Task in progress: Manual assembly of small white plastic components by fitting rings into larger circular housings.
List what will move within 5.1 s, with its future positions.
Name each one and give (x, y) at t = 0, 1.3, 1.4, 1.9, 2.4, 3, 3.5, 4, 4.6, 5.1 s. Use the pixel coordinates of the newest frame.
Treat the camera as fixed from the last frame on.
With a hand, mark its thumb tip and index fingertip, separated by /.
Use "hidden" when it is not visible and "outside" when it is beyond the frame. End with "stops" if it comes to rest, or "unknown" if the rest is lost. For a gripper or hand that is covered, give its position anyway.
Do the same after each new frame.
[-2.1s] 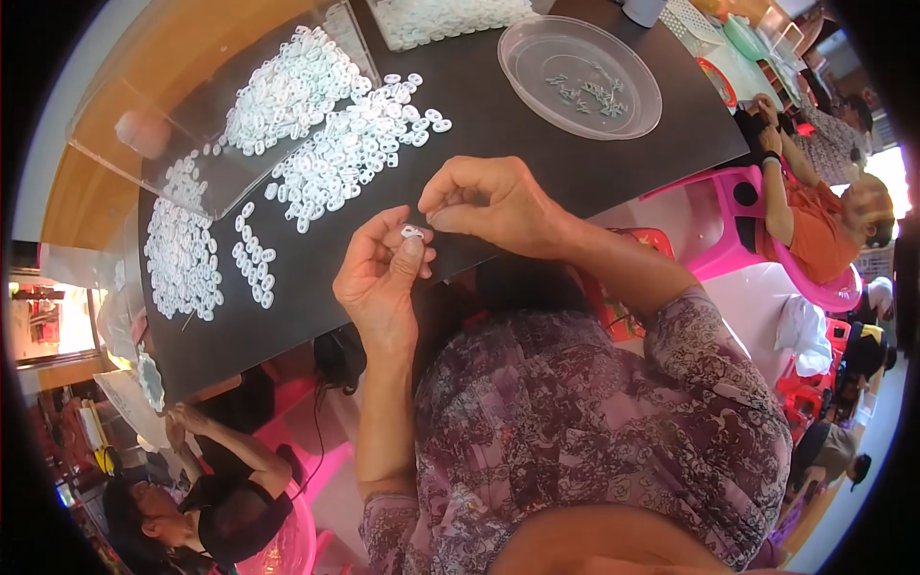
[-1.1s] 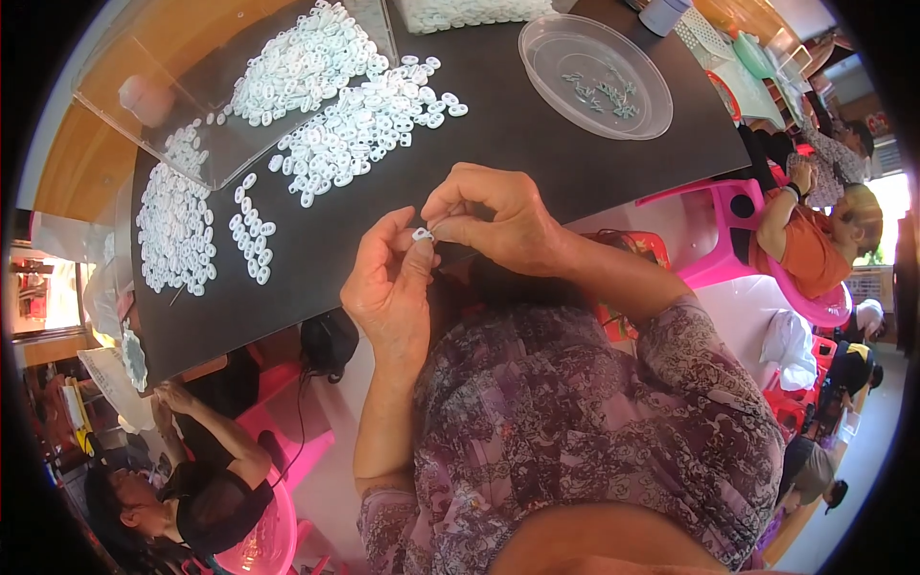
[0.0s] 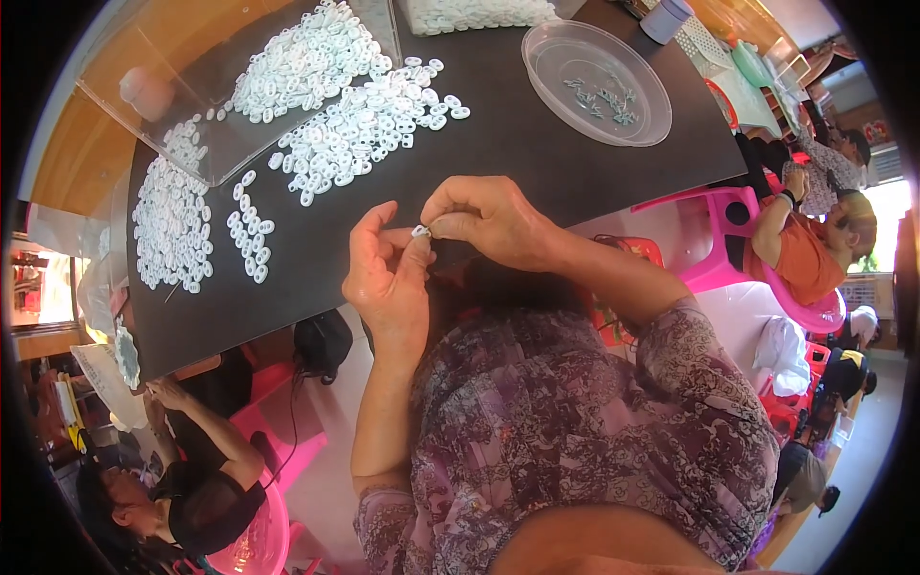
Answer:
white plastic two-hole insert: (420, 231) (402, 225) (398, 225) (402, 227) (402, 227) (400, 221) (397, 228) (395, 232) stops
small metal spring: (428, 230) (410, 218) (406, 218) (411, 220) (409, 220) (407, 214) (404, 219) (401, 223) (395, 227) hidden
white oval plastic housing: hidden hidden (443, 136) (442, 140) (440, 137) (409, 198) (413, 205) (404, 209) (399, 215) (392, 225)
left hand: (425, 233)/(394, 208) (406, 227)/(397, 209) (402, 227)/(394, 209) (406, 227)/(399, 212) (406, 228)/(397, 213) (404, 222)/(396, 202) (402, 230)/(396, 213) (398, 232)/(393, 217) stops
right hand: (439, 224)/(437, 223) (456, 133)/(448, 129) (460, 131)/(455, 127) (451, 143)/(456, 135) (446, 138)/(442, 130) (421, 193)/(412, 189) (414, 199)/(405, 197) (415, 204)/(407, 196) (408, 211)/(399, 204) (403, 222)/(396, 218)

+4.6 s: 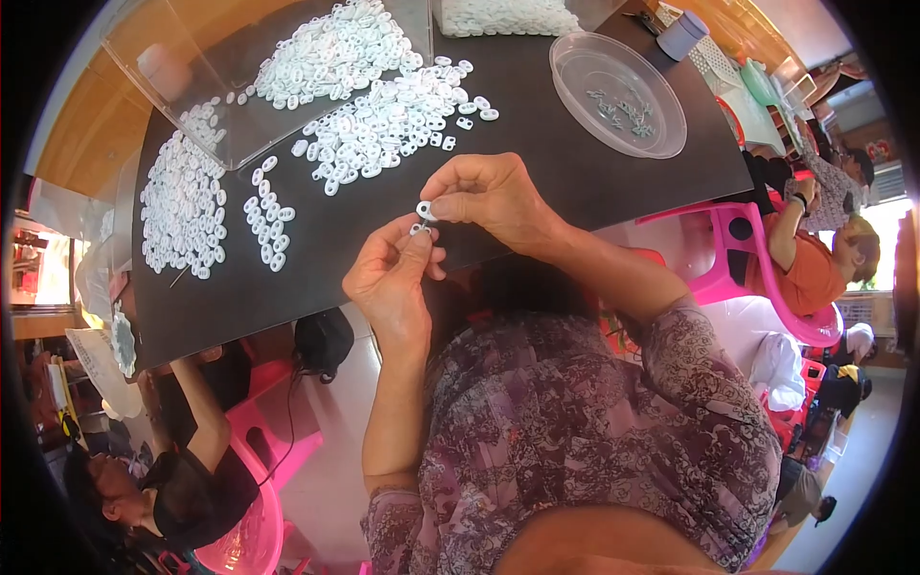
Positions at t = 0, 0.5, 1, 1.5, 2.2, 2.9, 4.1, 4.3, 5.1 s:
white plastic two-hole insert: (418, 229) (417, 229) (418, 229) (423, 232) (419, 235) (410, 241) (401, 256) (401, 250) (445, 205)
white oval plastic housing: (427, 210) (419, 219) (417, 219) (423, 221) (418, 225) (409, 234) (401, 250) (401, 245) (446, 201)
left hand: (421, 230)/(417, 217) (420, 227)/(411, 211) (410, 225)/(403, 210) (412, 230)/(407, 212) (412, 235)/(404, 211) (393, 239)/(399, 226) (385, 258)/(391, 241) (381, 254)/(390, 235) (421, 209)/(424, 199)
right hand: (437, 207)/(428, 199) (431, 217)/(424, 213) (435, 232)/(419, 210) (438, 234)/(427, 212) (433, 240)/(421, 216) (422, 245)/(410, 222) (412, 254)/(406, 241) (410, 253)/(409, 234) (463, 200)/(460, 184)

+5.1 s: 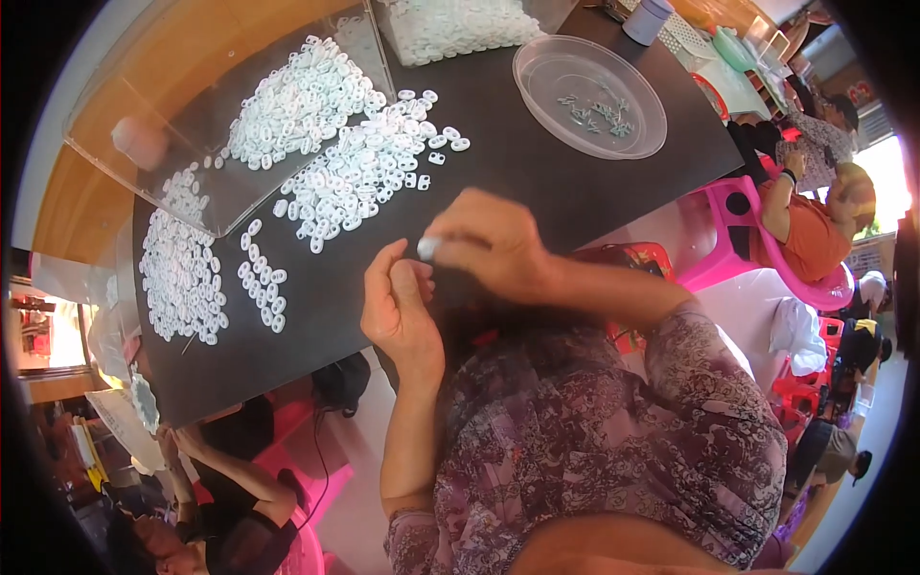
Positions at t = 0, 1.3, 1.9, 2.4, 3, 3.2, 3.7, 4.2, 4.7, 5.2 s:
white plastic two-hole insert: (423, 183) (435, 195) (442, 221) (460, 251) (471, 265) (471, 266) (470, 268) (456, 257) (452, 267) (438, 271)
left hand: (404, 259)/(408, 246) (423, 202)/(426, 191) (436, 226)/(436, 213) (456, 248)/(452, 250) (461, 252)/(458, 251) (461, 255)/(459, 259) (458, 256)/(459, 261) (455, 257)/(459, 251) (448, 268)/(452, 268) (429, 271)/(437, 278)
right hand: (444, 243)/(438, 228) (536, 107)/(532, 98) (600, 117)/(597, 111) (582, 104)/(575, 103) (572, 120)/(570, 119) (579, 116)/(578, 115) (566, 125)/(568, 119) (568, 126)/(561, 122) (460, 256)/(454, 249) (450, 269)/(444, 264)

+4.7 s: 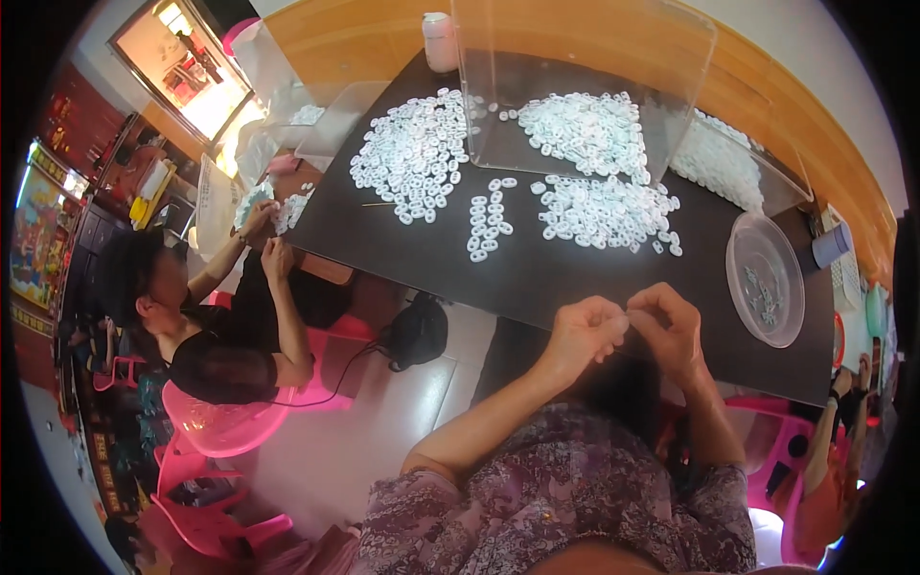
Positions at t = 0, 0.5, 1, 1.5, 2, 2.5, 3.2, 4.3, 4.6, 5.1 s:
white plastic two-hole insert: (624, 319) (616, 313) (607, 307) (598, 301) (605, 307) (599, 307) (601, 298) (599, 300) (601, 295) (600, 291)
small metal spring: hidden hidden hidden hidden (608, 311) (607, 307) (605, 301) (608, 296) stops
left hand: (623, 317)/(622, 320) (610, 309)/(609, 319) (614, 313)/(614, 321) (599, 306)/(601, 290) (605, 307)/(608, 305) (601, 309)/(600, 305) (601, 300)/(603, 298) (602, 302)/(604, 302) (603, 295)/(605, 293) (601, 291)/(602, 286)
right hand: (635, 315)/(636, 308) (625, 318)/(625, 312) (625, 322)/(625, 320) (622, 308)/(621, 305) (619, 311)/(617, 310) (612, 307)/(611, 308) (615, 303)/(613, 298) (612, 303)/(612, 309) (624, 299)/(626, 296) (677, 268)/(676, 262)

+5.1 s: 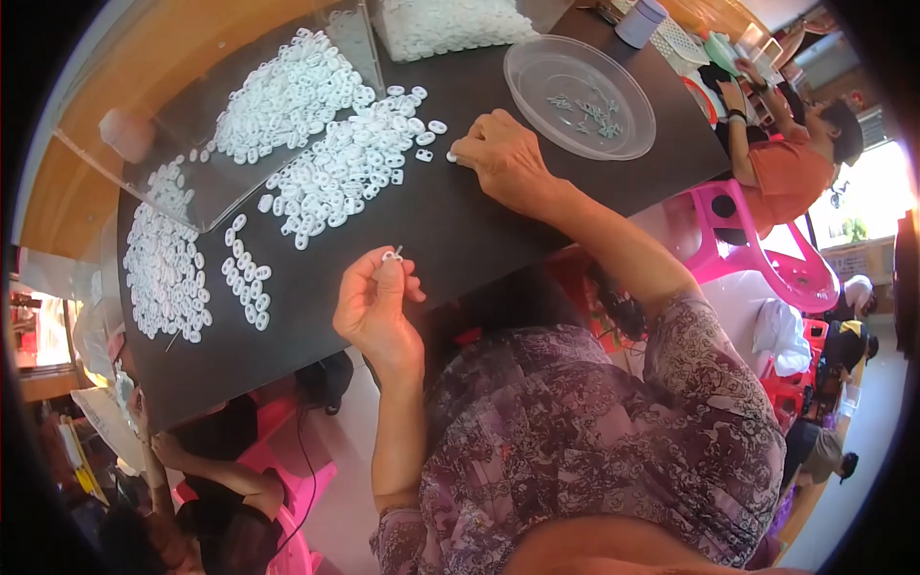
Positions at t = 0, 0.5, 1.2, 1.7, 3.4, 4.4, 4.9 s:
white plastic two-hole insert: (391, 257) (388, 257) (377, 264) (374, 265) hidden (393, 279) (400, 276)
small metal spring: (398, 250) (395, 250) (380, 256) (378, 255) hidden hidden hidden
white oval plastic housing: (453, 155) (465, 166) (393, 254) (393, 258) (396, 259) (393, 270) (399, 268)
left hand: (391, 258)/(390, 249) (384, 257)/(384, 246) (378, 266)/(375, 258) (375, 267)/(370, 251) unknown
right hand: (468, 155)/(463, 151) (470, 169)/(465, 163) (408, 246)/(402, 238) (406, 255)/(392, 247) (409, 250)/(401, 247) (405, 263)/(396, 264) (413, 261)/(402, 258)

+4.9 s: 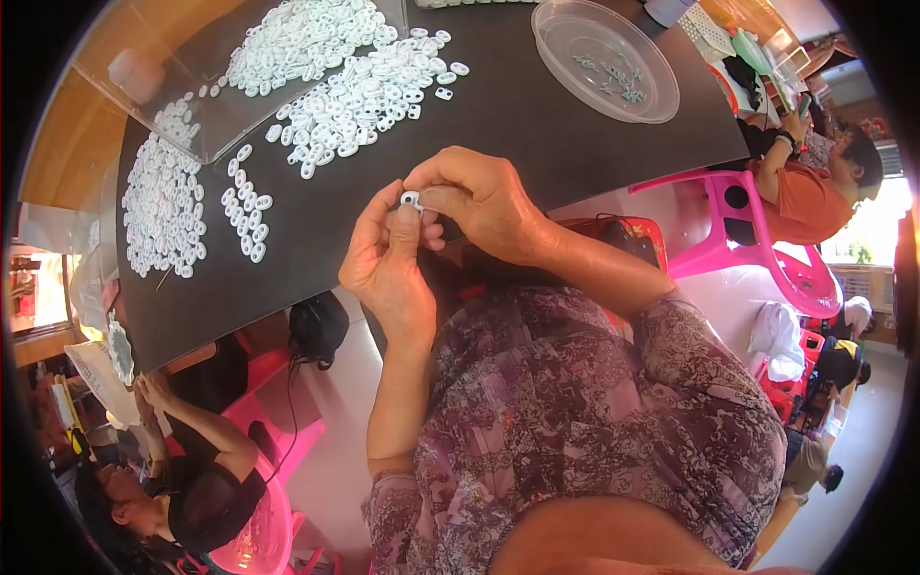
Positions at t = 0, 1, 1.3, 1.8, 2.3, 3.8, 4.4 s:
white plastic two-hole insert: (411, 207) (417, 208) (415, 211) (406, 209) (405, 215) (392, 229) (391, 229)
white oval plastic housing: (411, 198) (416, 197) (412, 200) (403, 199) (403, 207) (394, 217) (393, 220)
left hand: (407, 204)/(399, 183) (408, 205)/(401, 182) (397, 210)/(396, 190) (389, 210)/(391, 192) (387, 219)/(388, 202) (399, 230)/(377, 206) (400, 233)/(379, 208)
right hand: (426, 194)/(414, 190) (432, 211)/(417, 183) (429, 216)/(415, 187) (417, 219)/(411, 191) (415, 218)/(408, 191) (412, 217)/(403, 208) (410, 215)/(398, 207)

